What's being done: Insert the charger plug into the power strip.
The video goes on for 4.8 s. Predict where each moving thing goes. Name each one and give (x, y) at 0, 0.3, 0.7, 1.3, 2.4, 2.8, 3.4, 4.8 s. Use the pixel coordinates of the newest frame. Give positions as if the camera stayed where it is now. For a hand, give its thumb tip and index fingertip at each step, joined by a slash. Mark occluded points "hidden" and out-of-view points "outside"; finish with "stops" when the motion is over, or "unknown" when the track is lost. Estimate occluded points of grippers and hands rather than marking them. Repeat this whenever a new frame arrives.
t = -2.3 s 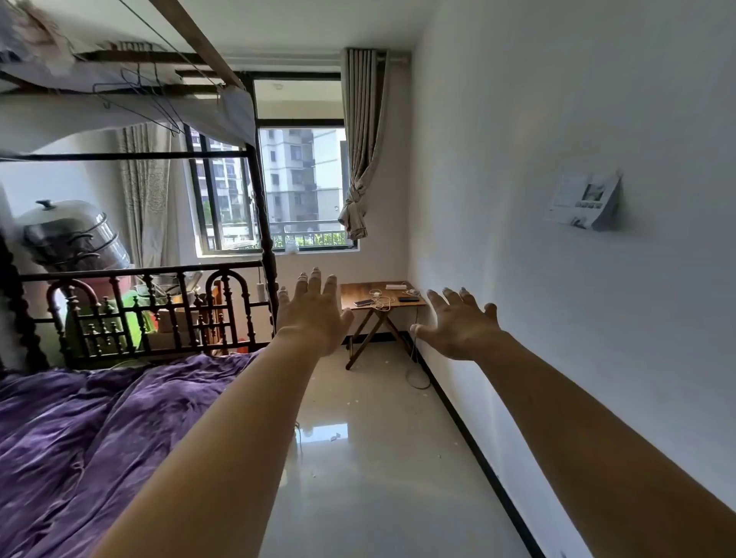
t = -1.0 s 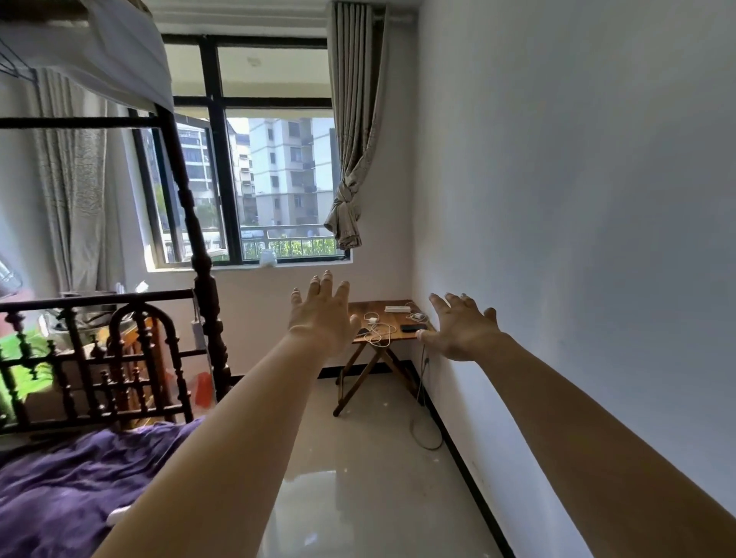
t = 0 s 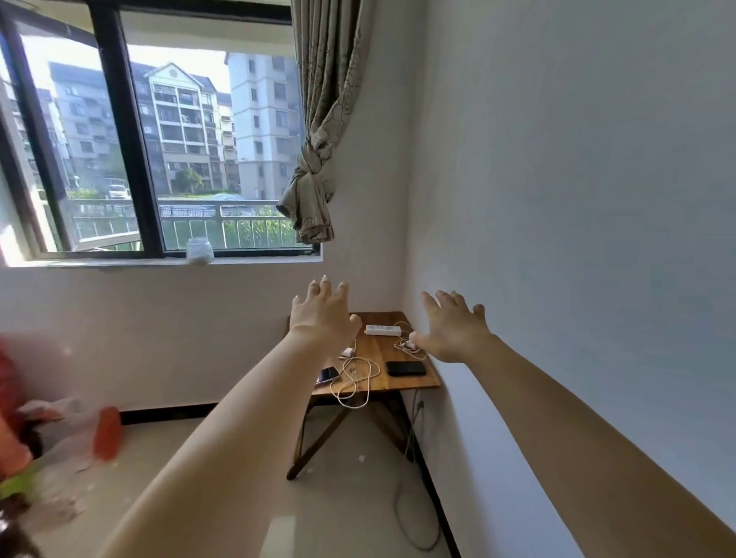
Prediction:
white charger plug: (409, 346) (409, 346) (409, 346) (409, 346) (408, 339) (397, 325) (403, 325) (391, 323)
white charging cable: (412, 352) (412, 352) (412, 352) (412, 352) (412, 352) (395, 340) (395, 332) (394, 341)
left hand: (356, 311)/(344, 274) (353, 273)/(345, 248) (359, 255)/(353, 239) (376, 264)/(372, 255) (377, 341)/(378, 336) (380, 332)/(381, 319) (389, 347)/(396, 342) (377, 331)/(379, 324)
right hand: (413, 331)/(424, 287) (387, 285)/(396, 256) (382, 266)/(389, 246) (393, 281)/(399, 269) (403, 338)/(409, 335) (393, 320)/(396, 319) (397, 320)/(400, 322) (393, 315)/(395, 320)

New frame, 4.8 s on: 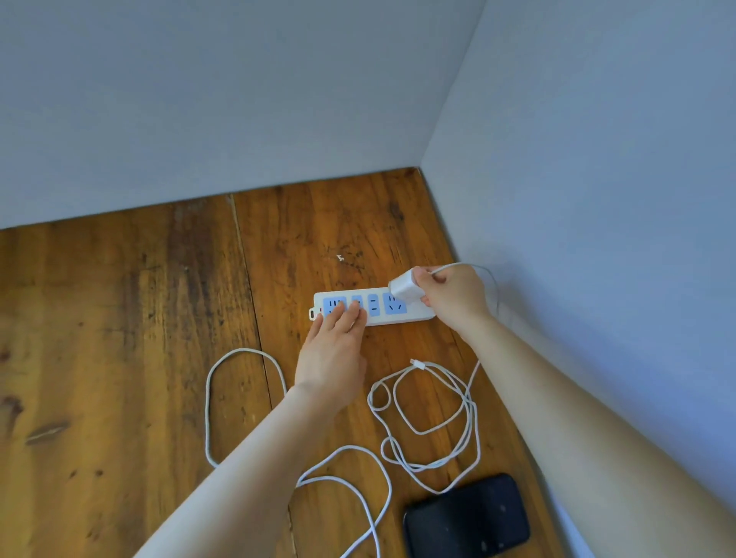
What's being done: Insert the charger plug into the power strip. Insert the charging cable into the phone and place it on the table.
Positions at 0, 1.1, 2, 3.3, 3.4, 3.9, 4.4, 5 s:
black phone: (466, 520) (466, 520) (482, 517) outside outside outside outside outside
white charging cable: (428, 416) (413, 421) (456, 446) outside outside outside outside outside
left hand: (361, 342)/(363, 299) (367, 356)/(364, 302) outside/(457, 476) outside/(389, 547) outside outside outside outside
right hand: (419, 267)/(418, 272) (416, 373)/(426, 354) (539, 492)/(516, 471) outside outside outside outside outside

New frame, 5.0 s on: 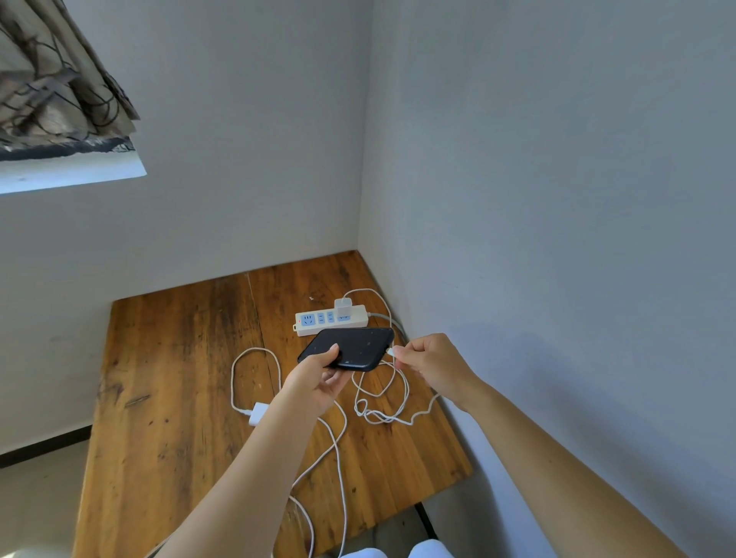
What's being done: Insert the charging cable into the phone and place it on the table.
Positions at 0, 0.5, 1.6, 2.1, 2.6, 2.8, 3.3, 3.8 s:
left hand: (344, 352)/(331, 353) (343, 352)/(330, 351) (342, 339)/(330, 333) (342, 348)/(335, 344) (339, 347)/(334, 343) (339, 346)/(333, 343) (340, 347)/(337, 345) (344, 346)/(339, 344)
right hand: (392, 344)/(391, 367) (391, 348)/(394, 372) (391, 359)/(389, 378) (390, 373)/(390, 394) (392, 374)/(394, 398) stops

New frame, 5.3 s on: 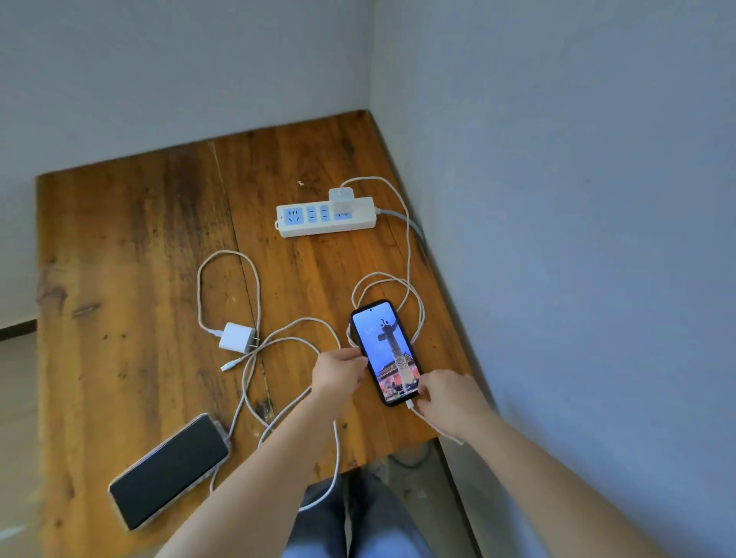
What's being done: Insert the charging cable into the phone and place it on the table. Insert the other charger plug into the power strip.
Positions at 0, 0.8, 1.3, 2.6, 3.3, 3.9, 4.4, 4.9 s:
white charger plug: (237, 337) (234, 338) (234, 287) (296, 194) (287, 197) (293, 204) stops
white charging cable: (282, 385) (282, 385) (275, 381) (319, 383) (336, 397) (340, 410) stops
left hand: (362, 354)/(355, 348) (201, 350)/(181, 323) (232, 286)/(213, 240) (268, 226)/(265, 208) (281, 217)/(277, 207) (282, 220)/(276, 211) (272, 234)/(267, 224) (191, 367)/(186, 356)
right hand: (410, 397)/(414, 393) (227, 344)/(234, 317) (231, 309)/(221, 280) (287, 185)/(300, 193) (284, 183)/(295, 196) (284, 201)/(297, 196) (282, 206)/(303, 186) (233, 342)/(235, 331)

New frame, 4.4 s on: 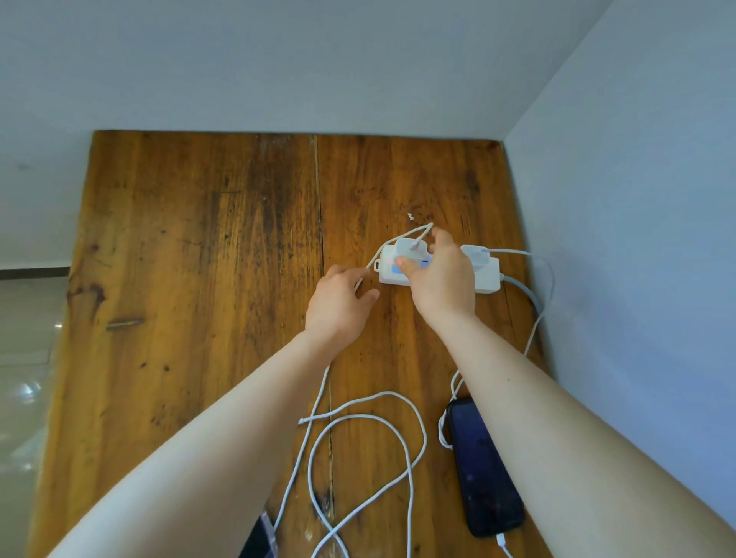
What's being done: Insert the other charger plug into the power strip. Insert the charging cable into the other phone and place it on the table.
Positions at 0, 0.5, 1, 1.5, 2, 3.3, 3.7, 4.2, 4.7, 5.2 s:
phone in clear case: (260, 540) (260, 540) outside (205, 555) (231, 520) (280, 398) (226, 332) (226, 327) (225, 325) (215, 326)
white charging cable: (357, 443) (357, 443) (361, 468) (357, 469) (343, 459) (350, 411) stops
left hand: (375, 282)/(367, 263) (251, 443)/(244, 422) outside/(193, 513) outside/(211, 516) outside/(211, 471) (289, 549)/(309, 381) (278, 405)/(237, 306) (276, 382)/(242, 307) (294, 383)/(238, 307) (293, 391)/(238, 307)
right hand: (401, 253)/(430, 232) (308, 419)/(311, 401) (299, 440)/(291, 404) (281, 443)/(285, 447) (213, 531)/(236, 525) (509, 274)/(449, 354) (347, 406)/(349, 465) (318, 438)/(320, 426) (312, 422)/(315, 395) (311, 425)/(317, 405)

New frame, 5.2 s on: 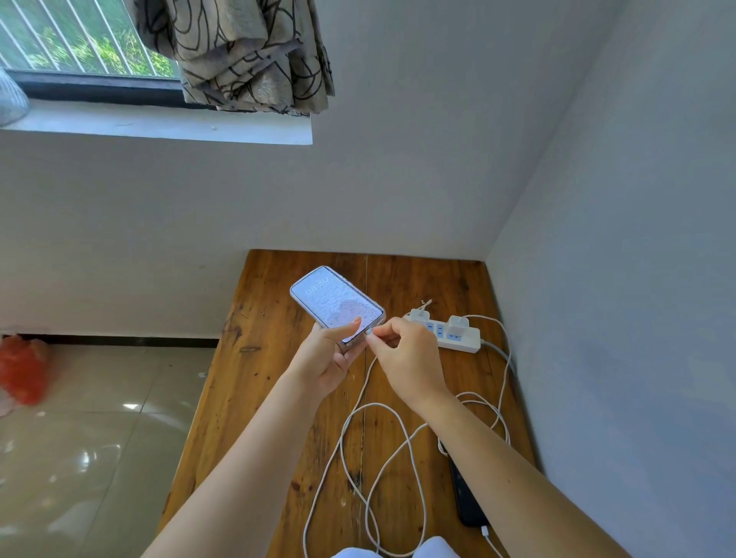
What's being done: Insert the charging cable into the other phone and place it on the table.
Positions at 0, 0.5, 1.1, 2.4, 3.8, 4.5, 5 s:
phone in clear case: (337, 305) (343, 311) (343, 317) (345, 319) (343, 321) (326, 329) (327, 357)
white charging cable: (373, 449) (375, 449) (373, 450) (373, 449) (375, 450) (378, 443) (365, 417)
left hand: (362, 323)/(342, 304) (323, 315)/(342, 313) (325, 320)/(342, 317) (328, 322)/(347, 320) (330, 329)/(344, 327) (308, 336)/(324, 328) (313, 354)/(326, 357)
right hand: (367, 332)/(369, 330) (372, 341)/(374, 339) (372, 351)/(374, 349) (374, 355)/(377, 354) (378, 369)/(380, 362) (422, 369)/(432, 384) (406, 386)/(397, 359)

